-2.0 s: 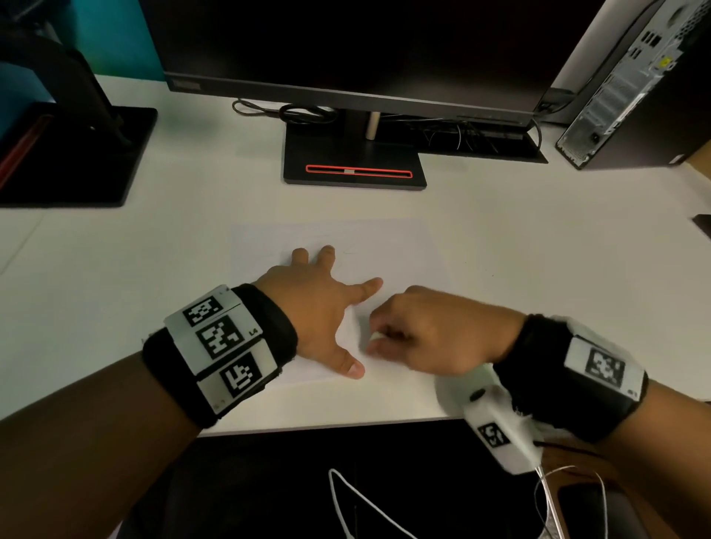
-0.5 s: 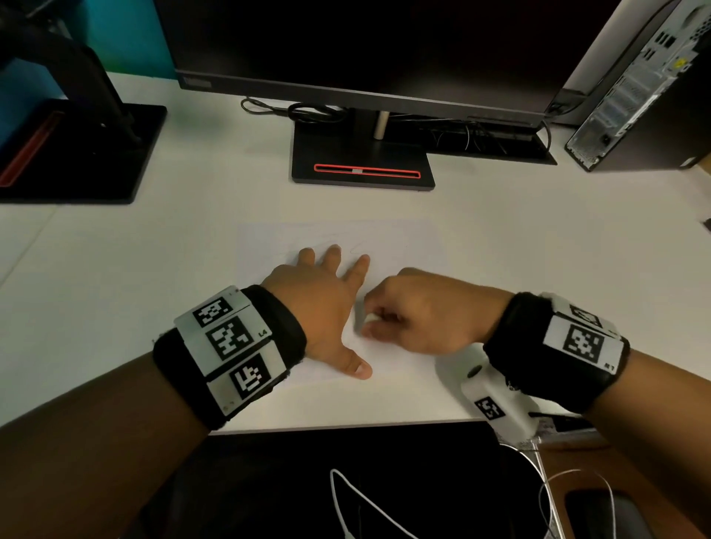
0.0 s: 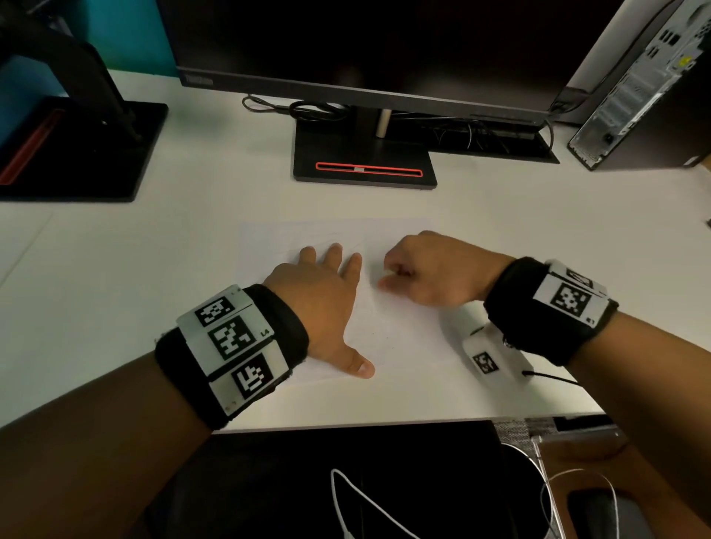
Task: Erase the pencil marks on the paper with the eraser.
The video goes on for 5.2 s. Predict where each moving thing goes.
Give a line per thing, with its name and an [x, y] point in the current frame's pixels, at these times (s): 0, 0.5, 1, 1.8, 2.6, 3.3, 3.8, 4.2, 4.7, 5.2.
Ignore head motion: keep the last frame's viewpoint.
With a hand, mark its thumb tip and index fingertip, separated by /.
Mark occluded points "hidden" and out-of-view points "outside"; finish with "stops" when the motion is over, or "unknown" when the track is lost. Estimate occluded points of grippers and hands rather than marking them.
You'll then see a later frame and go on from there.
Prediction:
small white eraser: [371, 302] [373, 287] hidden hidden [392, 272] [393, 311] [401, 305] [375, 316] [373, 307] [379, 287]
white sheet of paper: [351, 298] [351, 298] [351, 298] [351, 298] [344, 298] [349, 297] [351, 306] [355, 323] stops
left hand: [369, 373]/[356, 253] [369, 372]/[352, 255] [371, 372]/[346, 256] [372, 373]/[343, 257] [346, 332]/[345, 260] [338, 276]/[334, 292] [324, 291]/[371, 243] [327, 312]/[367, 245] [315, 310]/[340, 245] [315, 311]/[328, 262]
right hand: [377, 279]/[413, 286] [367, 290]/[403, 297] [368, 275]/[402, 284] [367, 274]/[405, 281] [391, 269]/[394, 284] [395, 303]/[377, 318] [401, 297]/[374, 320] [375, 308]/[344, 347] [371, 299]/[340, 345] [382, 275]/[350, 317]

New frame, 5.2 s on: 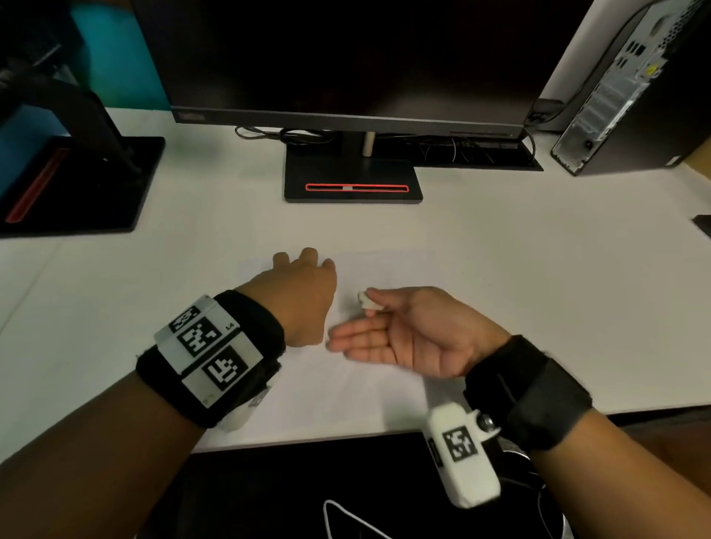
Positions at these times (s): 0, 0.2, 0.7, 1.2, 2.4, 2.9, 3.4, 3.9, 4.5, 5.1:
small white eraser: [368, 301] [443, 226] [492, 226] [500, 247] [428, 302] [431, 306] hidden hidden [440, 233] hidden
left hand: [308, 327]/[320, 279] [304, 325]/[310, 309] [334, 349]/[322, 293] [337, 360]/[336, 283] [353, 383]/[337, 286] [355, 382]/[337, 289] [353, 383]/[337, 289] [353, 384]/[334, 294] [352, 383]/[334, 284] [343, 341]/[332, 284]
right hand: [370, 289]/[341, 331] [443, 226]/[432, 233] [489, 225]/[481, 230] [500, 247]/[496, 254] [427, 306]/[458, 314] [423, 301]/[409, 341] [397, 280]/[420, 295] [419, 262]/[436, 277] [434, 237]/[428, 245] [362, 289]/[384, 306]

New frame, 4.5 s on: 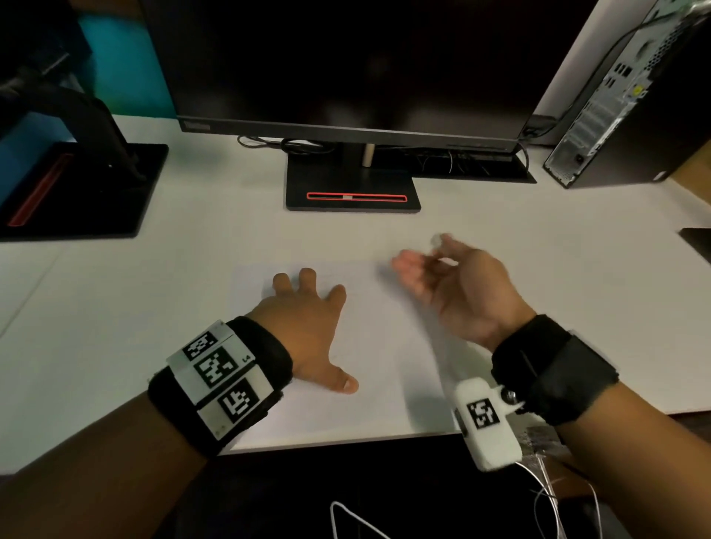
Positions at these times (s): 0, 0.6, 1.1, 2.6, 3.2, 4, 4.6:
left hand: [352, 388]/[334, 292] [343, 347]/[333, 292] stops
right hand: [433, 246]/[427, 254] [362, 296]/[383, 313] [366, 281]/[391, 296] [335, 291]/[362, 305] [353, 292]/[383, 301] [352, 277]/[377, 286] [350, 272]/[377, 282]

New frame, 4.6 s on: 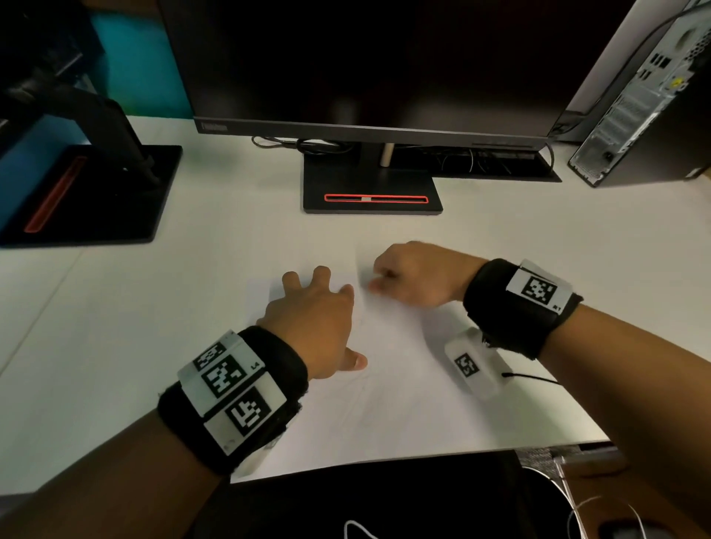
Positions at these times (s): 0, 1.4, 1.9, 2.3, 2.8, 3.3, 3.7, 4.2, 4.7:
left hand: [365, 359]/[343, 298] [363, 361]/[334, 288] [365, 362]/[338, 282] [364, 360]/[326, 278] [363, 362]/[339, 274] [362, 364]/[335, 272] [360, 361]/[321, 281] [360, 362]/[320, 283] [361, 366]/[320, 287]
right hand: [372, 278]/[401, 289] [367, 268]/[397, 283] [366, 267]/[396, 285] [354, 276]/[384, 290] [355, 268]/[386, 285] [347, 279]/[379, 294] [339, 281]/[369, 293] [339, 286]/[370, 296] [340, 321]/[364, 330]

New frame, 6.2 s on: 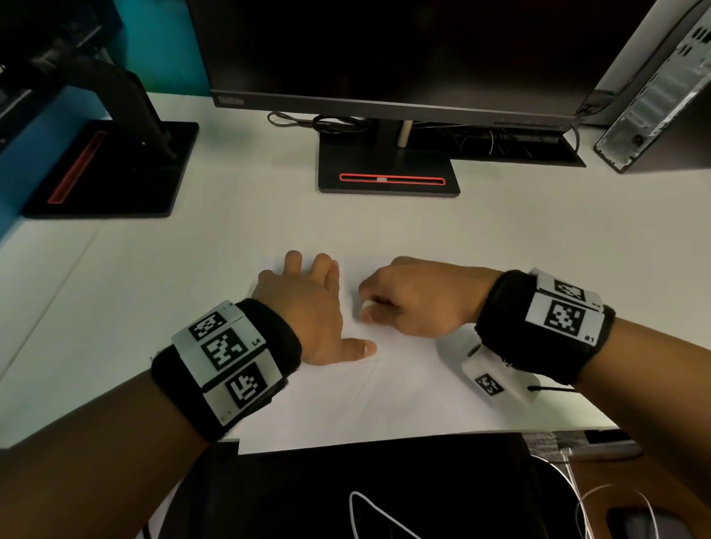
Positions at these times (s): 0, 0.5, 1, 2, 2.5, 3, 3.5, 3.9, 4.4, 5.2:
small white eraser: [366, 306] [373, 315] [381, 324] [392, 316] [378, 344] [399, 324] [403, 331] [395, 344] [408, 324] [416, 357]
white sheet of paper: [370, 342] [383, 335] [376, 336] [376, 336] [376, 336] [376, 336] [378, 329] [377, 318] stops
left hand: [373, 345]/[330, 265] [366, 371]/[350, 268] [361, 397]/[353, 275] [360, 401]/[353, 275] [360, 402]/[353, 277] [360, 401]/[351, 274] [364, 391]/[368, 273] [360, 395]/[395, 302] [357, 405]/[395, 300] [357, 406]/[394, 301]
right hand: [364, 306]/[388, 317] [378, 283]/[405, 297] [378, 327]/[406, 332] [384, 321]/[409, 327] [374, 346]/[401, 355] [392, 329]/[421, 337] [397, 335]/[425, 344] [393, 346]/[415, 357] [402, 328]/[422, 339] [408, 360]/[436, 368]

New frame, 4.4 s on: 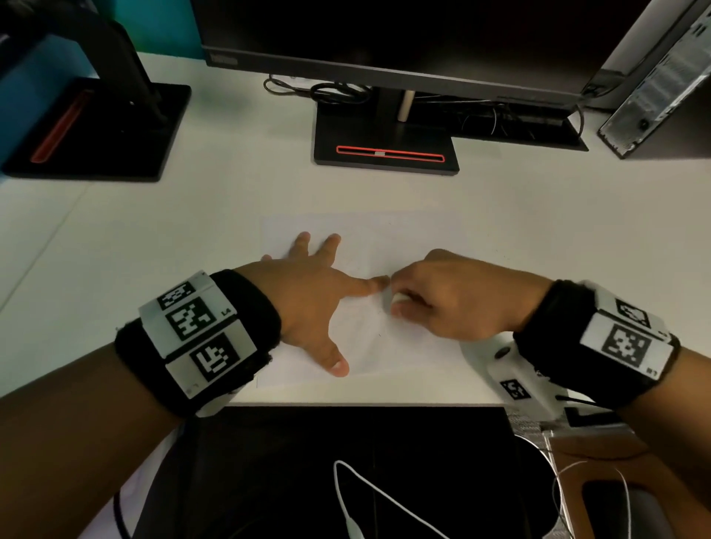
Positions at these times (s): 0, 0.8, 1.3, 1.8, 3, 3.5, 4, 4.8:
small white eraser: [399, 298] [405, 331] [403, 342] [378, 340] [513, 240] [497, 238] [411, 220] [466, 186]
white sheet of paper: [367, 292] [367, 292] [367, 292] [369, 294] [389, 308] [368, 313] stops
left hand: [344, 376]/[386, 275] [344, 377]/[386, 275] [343, 378]/[384, 276] [333, 376]/[376, 259] [344, 388]/[343, 247] [318, 401]/[325, 253] [320, 384]/[318, 248] [318, 382]/[315, 245]
right hand: [393, 302]/[412, 314] [396, 333]/[424, 341] [400, 342]/[427, 349] [378, 331]/[376, 349] [512, 238]/[509, 248] [495, 238]/[488, 240] [414, 218]/[390, 227] [458, 192]/[450, 195]

